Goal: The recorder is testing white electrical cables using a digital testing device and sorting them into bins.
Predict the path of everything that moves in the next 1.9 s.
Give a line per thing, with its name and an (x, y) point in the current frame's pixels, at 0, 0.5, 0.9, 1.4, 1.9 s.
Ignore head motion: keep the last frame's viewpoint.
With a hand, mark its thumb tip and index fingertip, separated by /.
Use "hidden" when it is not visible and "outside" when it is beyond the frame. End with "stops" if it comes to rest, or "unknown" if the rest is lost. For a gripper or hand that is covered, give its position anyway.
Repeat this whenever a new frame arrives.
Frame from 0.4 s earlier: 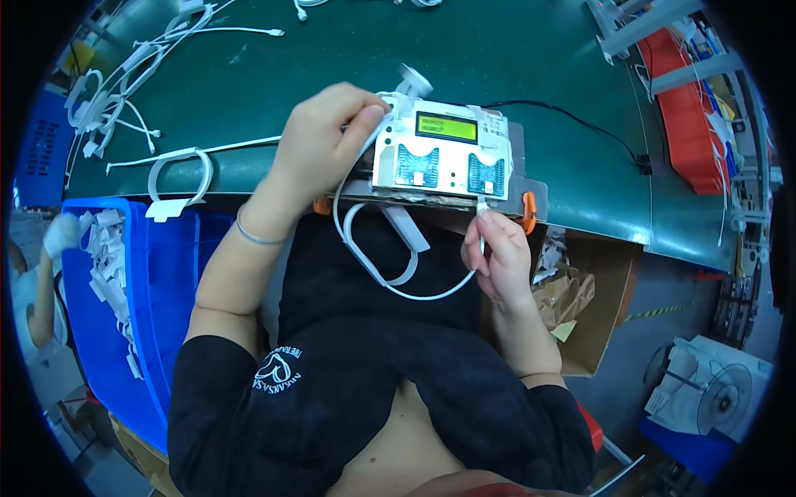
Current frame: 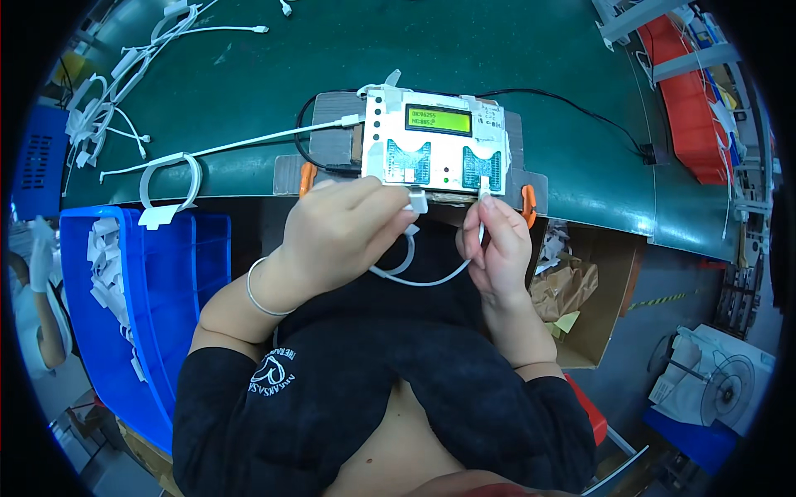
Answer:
white coiled cable with paper wrap: (398, 268) (394, 266) (385, 272) (398, 284) (426, 31)
left hand: (406, 214)/(399, 203) (393, 210)/(379, 208) (392, 194)/(377, 185) (375, 286)/(367, 273) (345, 7)/outside
right hand: (490, 198)/(470, 223) (487, 200)/(468, 224) (489, 198)/(467, 220) (524, 260)/(494, 272) (676, 126)/(664, 93)

